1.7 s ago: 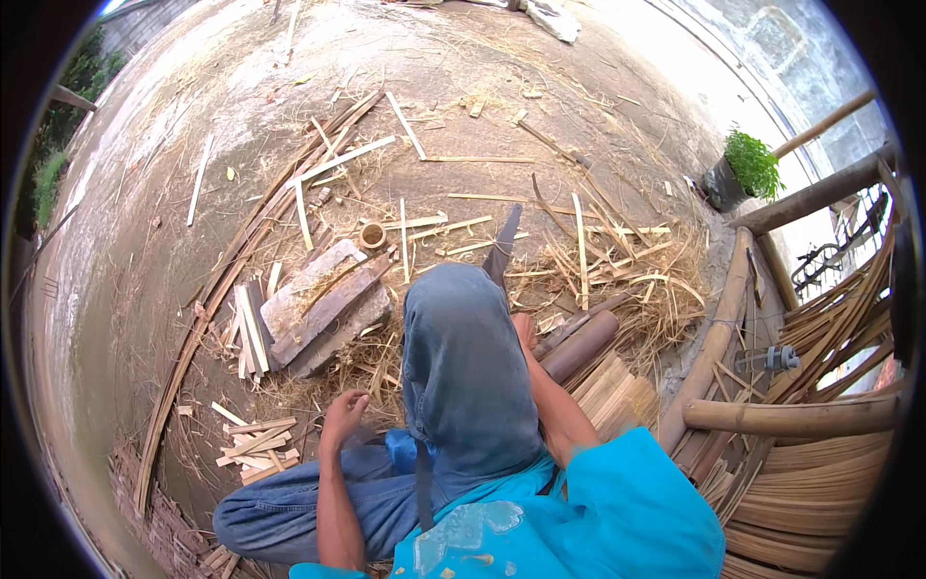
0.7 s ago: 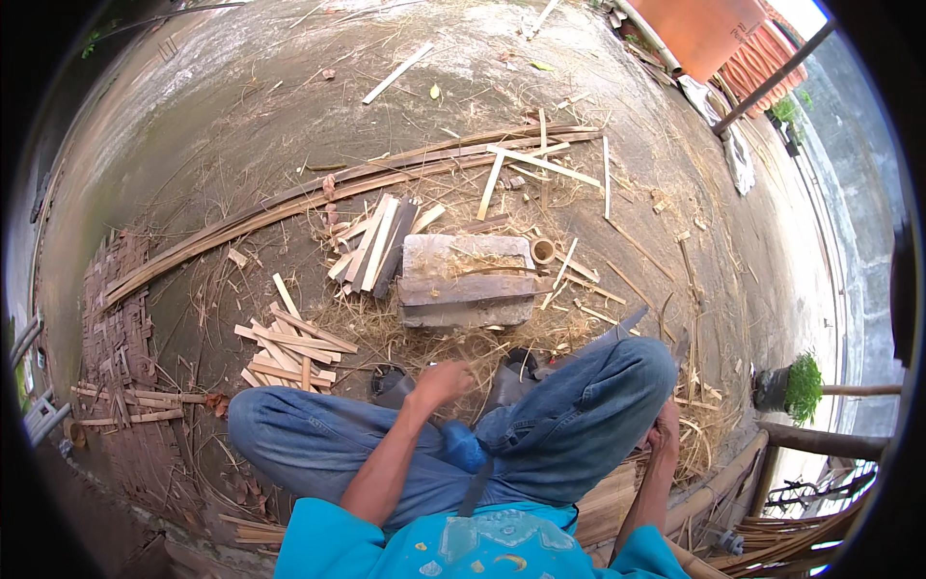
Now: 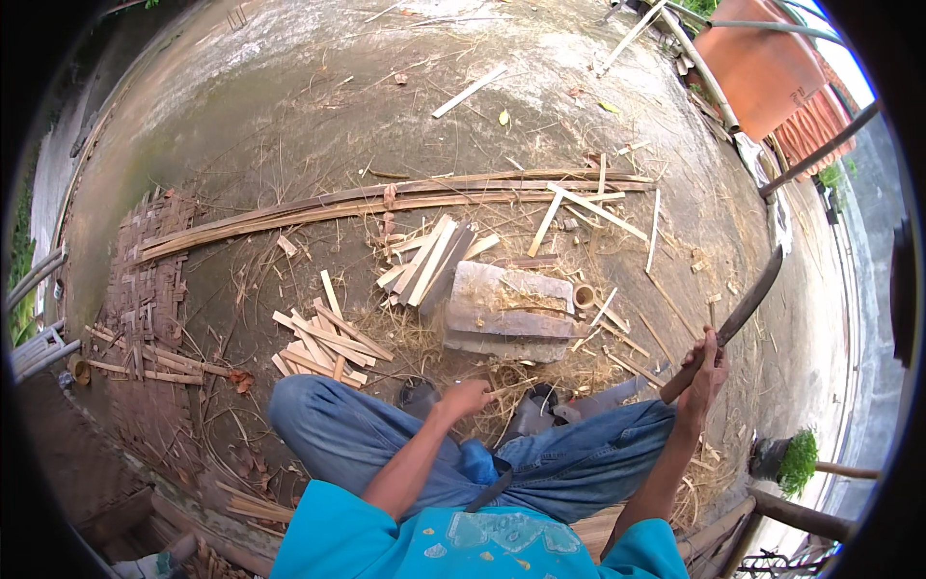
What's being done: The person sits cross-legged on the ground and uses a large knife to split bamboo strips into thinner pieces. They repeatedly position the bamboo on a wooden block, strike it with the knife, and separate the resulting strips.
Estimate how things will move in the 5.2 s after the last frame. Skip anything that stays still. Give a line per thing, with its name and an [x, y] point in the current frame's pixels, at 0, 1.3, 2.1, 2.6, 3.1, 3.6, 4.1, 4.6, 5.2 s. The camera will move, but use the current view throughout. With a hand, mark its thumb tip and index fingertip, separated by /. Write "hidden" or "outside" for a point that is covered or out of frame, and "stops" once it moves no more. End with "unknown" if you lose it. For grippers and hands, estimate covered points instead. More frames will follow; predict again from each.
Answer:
knife with reddish wooden handle: [728, 327] [525, 330] [501, 347] [455, 354] [472, 340] [483, 347] [477, 341] stops
flat bamboo strip: hidden [442, 255] [447, 308] [459, 311] [456, 312] [457, 312] [446, 312] [447, 311] [436, 294]
left hand: [492, 396]/[487, 392] [417, 274]/[412, 273] [416, 297]/[412, 276] [434, 308]/[433, 298] [433, 309]/[433, 301] [431, 311]/[433, 296] [432, 311]/[423, 302] [433, 307]/[427, 300] [453, 300]/[435, 279]
right hand: [712, 333]/[706, 329] [517, 359]/[516, 373] [497, 395]/[502, 394] [463, 386]/[463, 398] [481, 387]/[483, 406] [485, 391]/[487, 405] [475, 380]/[468, 401] [475, 370]/[477, 389] [482, 374]/[481, 390]

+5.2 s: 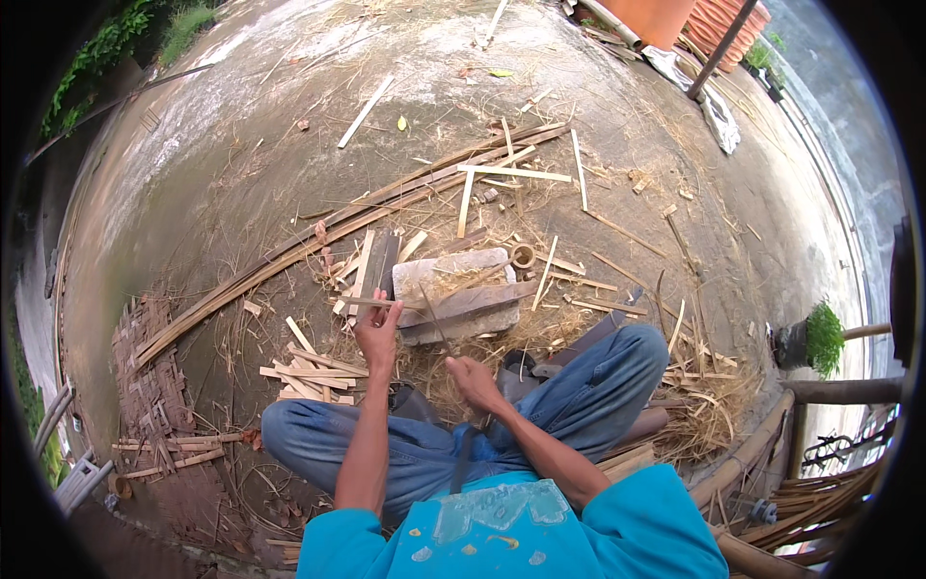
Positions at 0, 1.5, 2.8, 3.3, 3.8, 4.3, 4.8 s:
knife with reddish wooden handle: [437, 326] [446, 312] [485, 255] [575, 298] [554, 291] stops
flat bamboo strip: [380, 303] [439, 288] [394, 308] [387, 296] [377, 306] [380, 304] [400, 293]
left hand: [395, 303]/[377, 289] [448, 325]/[451, 308] [384, 316]/[414, 319] [400, 304]/[407, 298] [385, 306]/[380, 295] [361, 299]/[356, 282] [391, 287]/[386, 277]
right hand: [448, 361]/[456, 376] [481, 334]/[483, 330] [462, 268]/[474, 284] [562, 308]/[572, 315] [692, 299]/[692, 286] [592, 415]/[599, 411] [582, 408]/[599, 405]

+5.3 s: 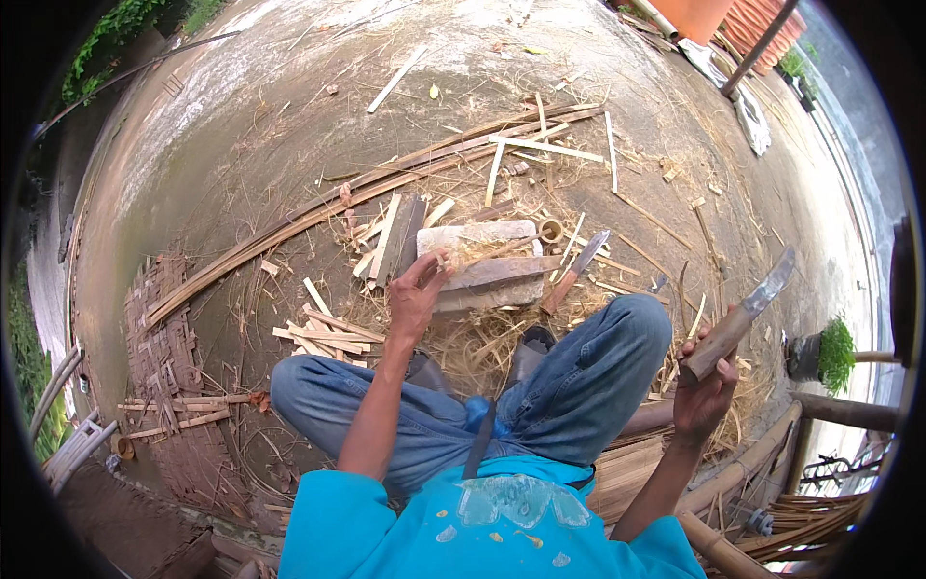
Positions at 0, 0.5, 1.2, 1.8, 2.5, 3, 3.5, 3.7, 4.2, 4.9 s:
large knife with dark handle: [742, 314] [485, 269] [448, 269] [451, 269] [449, 271] [448, 265] [449, 260] [453, 259] [474, 263] [480, 245]
left hand: [447, 272]/[442, 250] [449, 275]/[443, 255] [449, 273]/[440, 253] [452, 275]/[444, 254] [450, 276]/[444, 256] [451, 280]/[446, 257] [459, 284]/[450, 257] [432, 284]/[405, 256] [513, 171]/[504, 136] [425, 207]/[423, 211]
right hand: [728, 352]/[723, 315] [478, 303]/[474, 291] [458, 278]/[450, 313] [462, 273]/[452, 310] [459, 278]/[449, 305] [458, 290]/[452, 265] [461, 297]/[456, 266] [467, 285]/[463, 257] [481, 286]/[477, 264] [488, 287]/[493, 268]

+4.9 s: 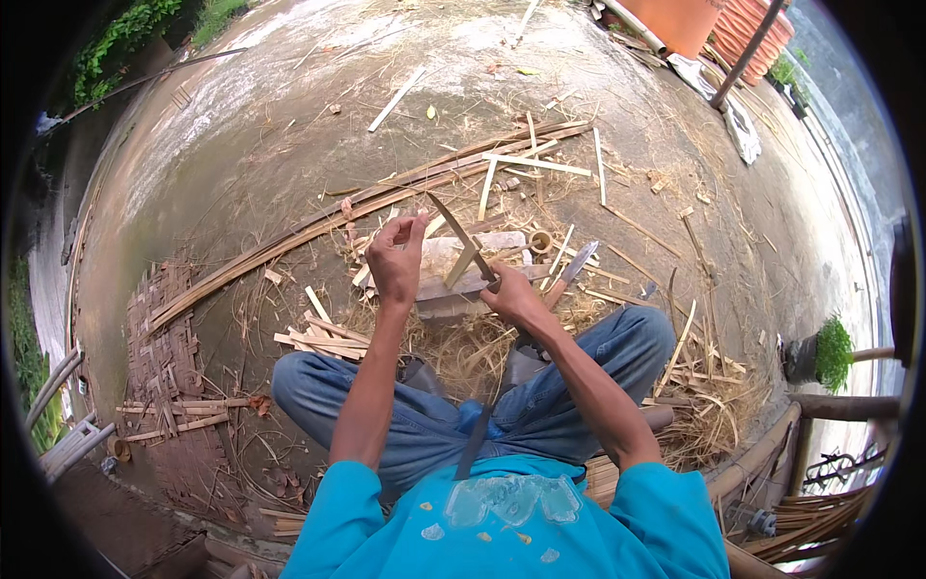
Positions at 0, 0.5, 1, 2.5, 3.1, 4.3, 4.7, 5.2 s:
large knife with dark handle: [475, 253] [461, 270] [461, 276] [490, 291] [470, 321] [440, 266] stops
flat bamboo strip: [460, 265] [447, 259] [444, 260] [415, 267] [406, 262] [438, 270] stops
left hand: [423, 214]/[421, 219] [460, 252]/[445, 233] [463, 242]/[451, 225] [428, 244]/[415, 232] [412, 256]/[408, 250] [444, 274]/[435, 255] stops
right hand: [482, 293]/[487, 275] [464, 300]/[467, 291] [464, 303]/[469, 299] [481, 307]/[487, 309] [468, 348]/[473, 325] [449, 272]/[443, 310] [447, 274]/[437, 302] [446, 278]/[440, 265]

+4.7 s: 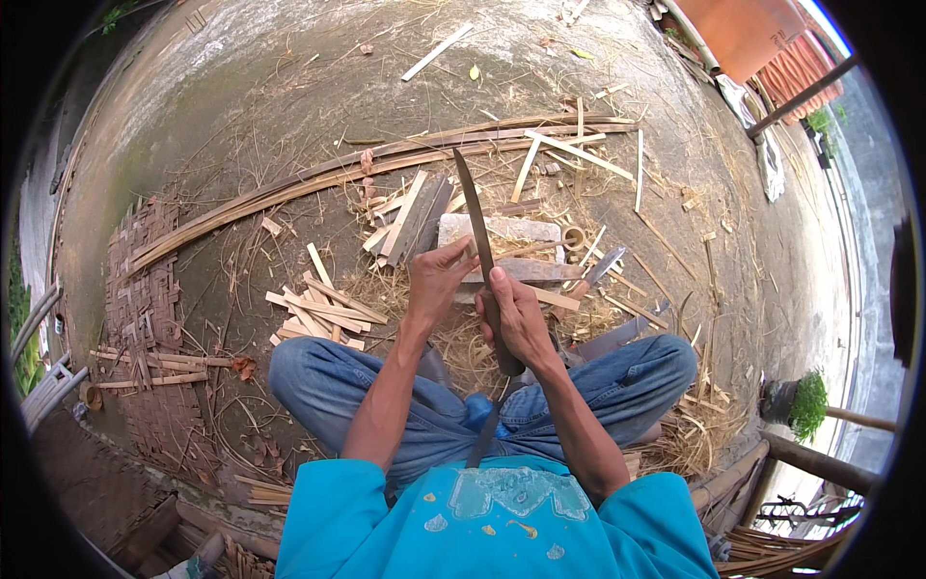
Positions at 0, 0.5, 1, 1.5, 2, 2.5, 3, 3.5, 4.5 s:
large knife with dark handle: [485, 261] [487, 258] [492, 252] [495, 258] [488, 266] [473, 251] [477, 254] [472, 263] [508, 264]
flat bamboo strip: [470, 256] [474, 255] [476, 254] [482, 259] [492, 249] [473, 234] [479, 231] [477, 232] [474, 242]
left hand: [476, 260]/[474, 240] [480, 262]/[477, 240] [478, 280]/[461, 241] [550, 178]/[550, 147] [509, 194]/[505, 188] [496, 218]/[483, 200] [503, 213]/[490, 192] [510, 226]/[497, 202] [480, 252]/[476, 229]
right hand: [496, 272]/[475, 298] [494, 277]/[482, 256] [502, 277]/[494, 249] [504, 278]/[489, 271] [498, 284]/[487, 290] [479, 257]/[481, 237] [480, 262]/[476, 254] [477, 277]/[483, 256] [502, 280]/[492, 287]

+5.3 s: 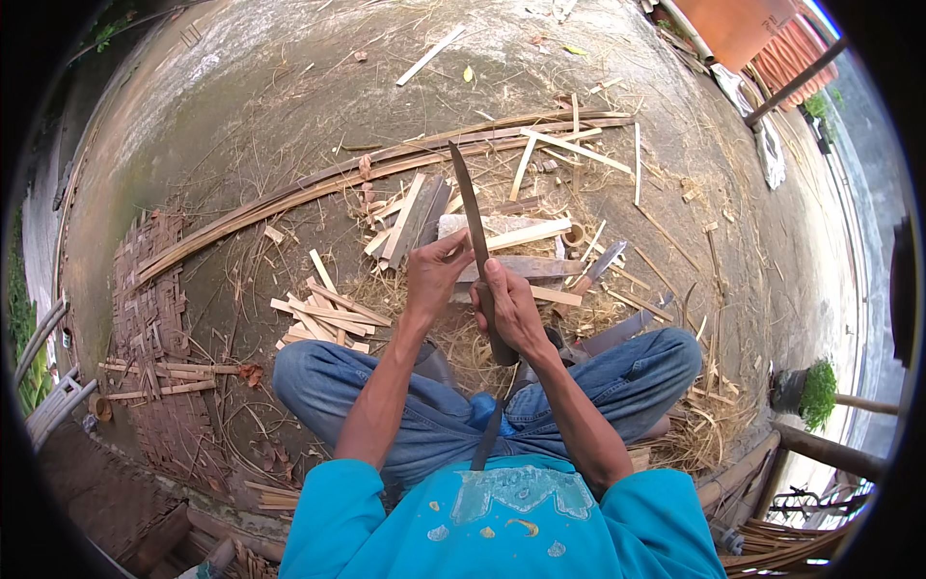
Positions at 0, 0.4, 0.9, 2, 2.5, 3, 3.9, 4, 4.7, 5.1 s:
large knife with dark handle: [480, 252] [478, 250] [481, 248] [483, 251] [467, 249] [469, 258] [455, 268] stops
flat bamboo strip: [467, 246] [466, 247] [472, 249] [474, 259] [457, 282] [457, 288] [443, 295] [443, 294] [440, 271] [447, 274]
left hand: [475, 253]/[471, 230] [475, 251]/[471, 229] [479, 257]/[475, 235] [481, 260]/[477, 236] [467, 293]/[453, 272] [443, 294]/[432, 294] [425, 285]/[416, 301] [426, 283]/[417, 300] [419, 276]/[412, 298] [412, 267]/[409, 294]
right hand: [490, 262]/[477, 298] [489, 261]/[472, 291] [492, 261]/[471, 257] [492, 272]/[475, 257] [480, 278]/[473, 252] [484, 282]/[474, 260] [465, 292]/[455, 298] [467, 292]/[460, 302] [470, 289]/[473, 309] [468, 288]/[470, 311]

